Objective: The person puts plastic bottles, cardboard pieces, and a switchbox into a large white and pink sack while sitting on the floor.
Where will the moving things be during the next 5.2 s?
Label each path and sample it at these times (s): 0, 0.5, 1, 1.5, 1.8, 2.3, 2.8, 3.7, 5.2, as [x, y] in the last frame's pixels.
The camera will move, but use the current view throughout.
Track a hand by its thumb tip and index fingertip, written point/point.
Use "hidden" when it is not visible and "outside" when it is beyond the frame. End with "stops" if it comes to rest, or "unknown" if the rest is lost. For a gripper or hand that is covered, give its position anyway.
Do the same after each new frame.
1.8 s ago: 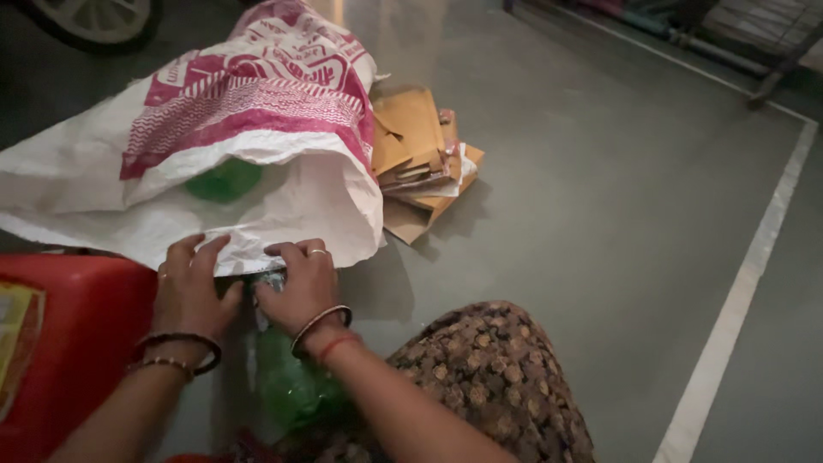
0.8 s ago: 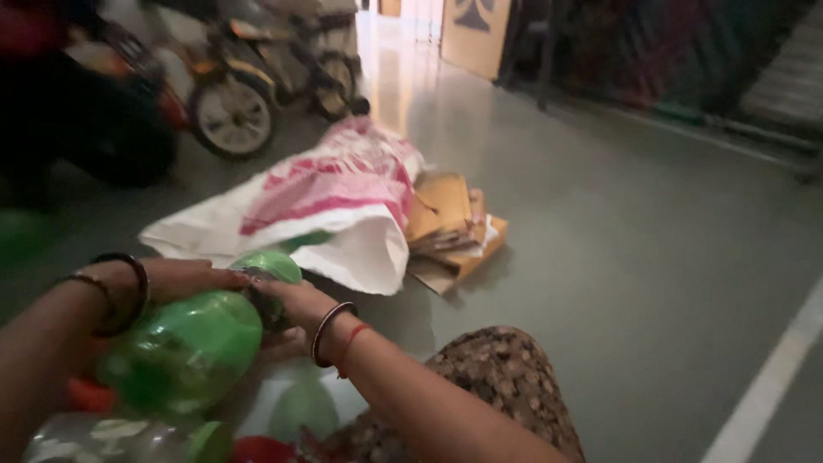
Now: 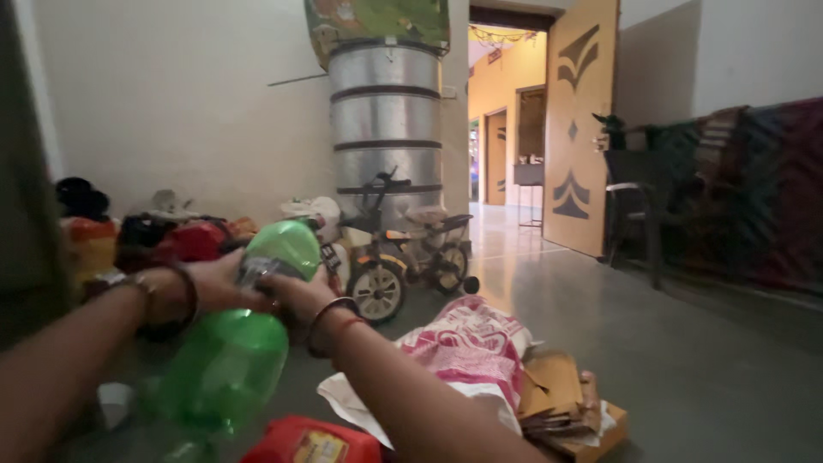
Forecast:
green plastic bottle with dark label: [244, 328] [188, 360] [176, 316] [337, 349] [387, 411] outside outside [413, 448] [449, 395]
large white and pink sack: [450, 367] [450, 367] [450, 367] [450, 367] [450, 367] [450, 367] [450, 367] [450, 367] [475, 367]
left hand: [271, 314]/[262, 284] [211, 340]/[177, 272] [192, 295]/[147, 218] [350, 332]/[343, 293] [397, 387]/[385, 361] [400, 439]/[387, 435] [409, 438]/[398, 446] [424, 414]/[426, 393] [441, 398]/[443, 387]
right hand: [259, 276]/[295, 257] [188, 294]/[227, 265] [177, 249]/[184, 239] [337, 311]/[380, 285] [392, 365]/[404, 346] [401, 420]/[405, 423] [399, 424]/[405, 435] [444, 405]/[465, 426] [443, 399]/[457, 386]

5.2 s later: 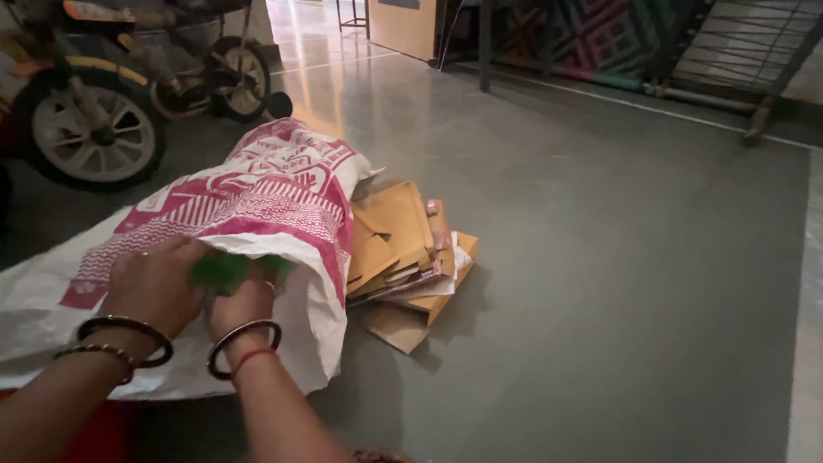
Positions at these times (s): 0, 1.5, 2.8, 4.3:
yellow plastic container: hidden outside outside [214, 324]
large white and pink sack: [238, 225] [158, 283] [158, 283] [222, 235]
left hand: [206, 280]/[209, 261] outside outside [187, 330]/[185, 298]
right hand: [213, 279]/[239, 251] outside outside [279, 289]/[286, 279]

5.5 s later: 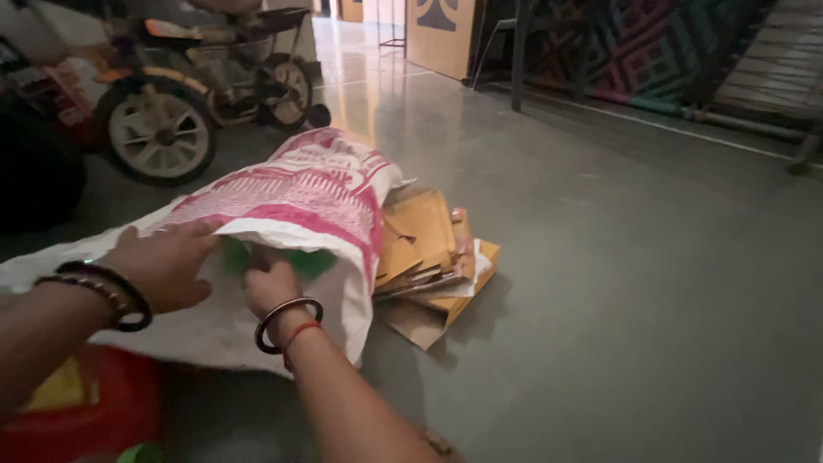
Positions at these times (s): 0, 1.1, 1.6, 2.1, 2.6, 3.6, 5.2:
clear plastic jar with green lid: hidden outside outside outside outside outside [155, 435]
large white and pink sack: [283, 219] [246, 230] stops
left hand: [200, 293]/[212, 250] outside outside outside outside outside [212, 358]/[220, 296]
right hand: [255, 269]/[258, 243] outside outside outside outside outside [166, 374]/[215, 308]

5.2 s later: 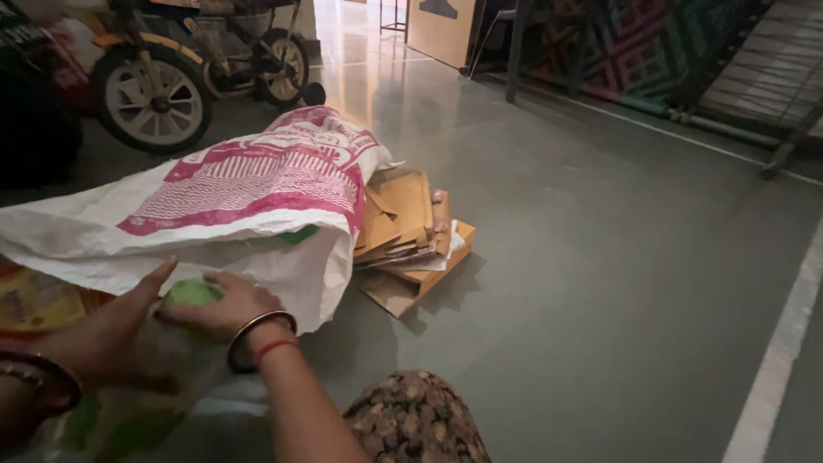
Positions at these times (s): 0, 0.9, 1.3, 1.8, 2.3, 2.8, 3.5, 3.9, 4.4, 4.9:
clear plastic jar with green lid: [154, 367] [206, 293] [207, 298] [214, 300] [207, 267] [255, 241] [207, 230] [234, 244] stops
large white and pink sack: [244, 199] [252, 199] [247, 200] [254, 201] [295, 180] [262, 186] [271, 187] [257, 199] stops
left hand: [206, 306]/[214, 254] [173, 276]/[207, 254] [197, 272]/[234, 244] [204, 270]/[262, 240] [194, 187]/[216, 142] [183, 243]/[206, 212] [181, 228]/[203, 212] [98, 284]/[155, 243] [46, 416]/[59, 376] outside/[24, 431]
right hand: [166, 315]/[209, 265] [254, 246]/[290, 238] [256, 245]/[288, 236] [261, 246]/[284, 240] [259, 236]/[300, 236] [281, 232]/[341, 243] [217, 255]/[215, 243] [189, 293]/[188, 270] [56, 425]/[44, 373] outside/[2, 429]

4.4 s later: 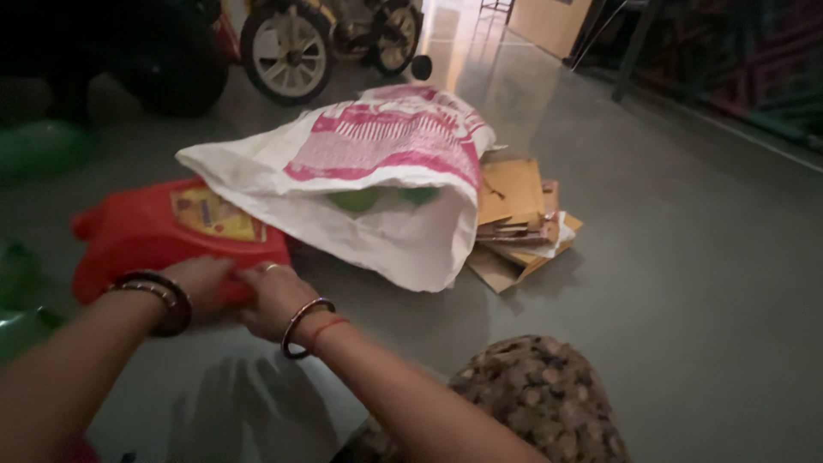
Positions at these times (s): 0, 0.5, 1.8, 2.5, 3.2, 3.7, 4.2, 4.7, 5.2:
red plastic jerrycan with yellow label: [180, 238] [180, 238] [179, 252] [207, 254] [224, 246] [219, 248] [267, 271] [270, 309] [269, 304]
left hand: [223, 305]/[229, 277] [190, 351]/[204, 313] [195, 325]/[191, 301] [267, 255]/[284, 243] [277, 241]/[296, 153] [259, 240]/[287, 164] [298, 229]/[304, 165] [324, 244]/[339, 210] [370, 237]/[380, 210]
right hand: [243, 312]/[236, 271] [232, 361]/[207, 305] [239, 302]/[234, 283] [260, 280]/[291, 260] [275, 249]/[298, 237] [274, 255]/[296, 244] [329, 230]/[348, 222] [323, 251]/[330, 259] [341, 242]/[340, 242]

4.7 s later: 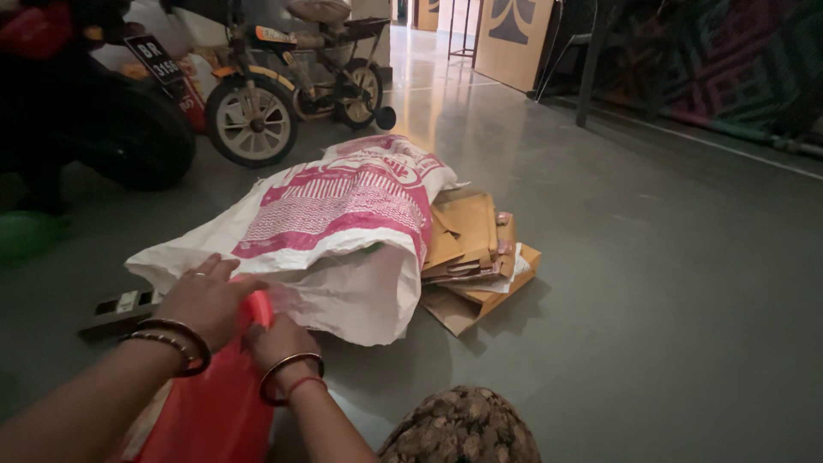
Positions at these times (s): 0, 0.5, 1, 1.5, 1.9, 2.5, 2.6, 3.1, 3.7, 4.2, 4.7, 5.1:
red plastic jerrycan with yellow label: [212, 392] [223, 383] [222, 368] [230, 323] [292, 293] [303, 290] [310, 281] [335, 249] [359, 237] hidden hidden hidden
large white and pink sack: [334, 225] [336, 217] [340, 209] [349, 214] [348, 211] [342, 214] [345, 209] [356, 192] [362, 189] [363, 214] [353, 215] [331, 232]
left hand: [246, 321]/[264, 282] [304, 303]/[317, 272] [267, 273]/[278, 238] [236, 250]/[250, 227] [267, 298]/[260, 247] [259, 333]/[289, 242] [275, 312]/[292, 234] [290, 260]/[301, 223] [321, 244]/[341, 209] [318, 253]/[328, 251] [301, 270]/[322, 256] [224, 333]/[246, 302]
right hand: [252, 326]/[266, 331] [280, 311]/[284, 309] [268, 301]/[283, 303] [304, 275]/[311, 288] [365, 274]/[381, 276] [366, 259]/[387, 260] [363, 253]/[399, 258] [304, 270]/[369, 248] [341, 263]/[386, 255] [330, 241]/[351, 231] [316, 293]/[324, 265] [243, 348]/[250, 318]

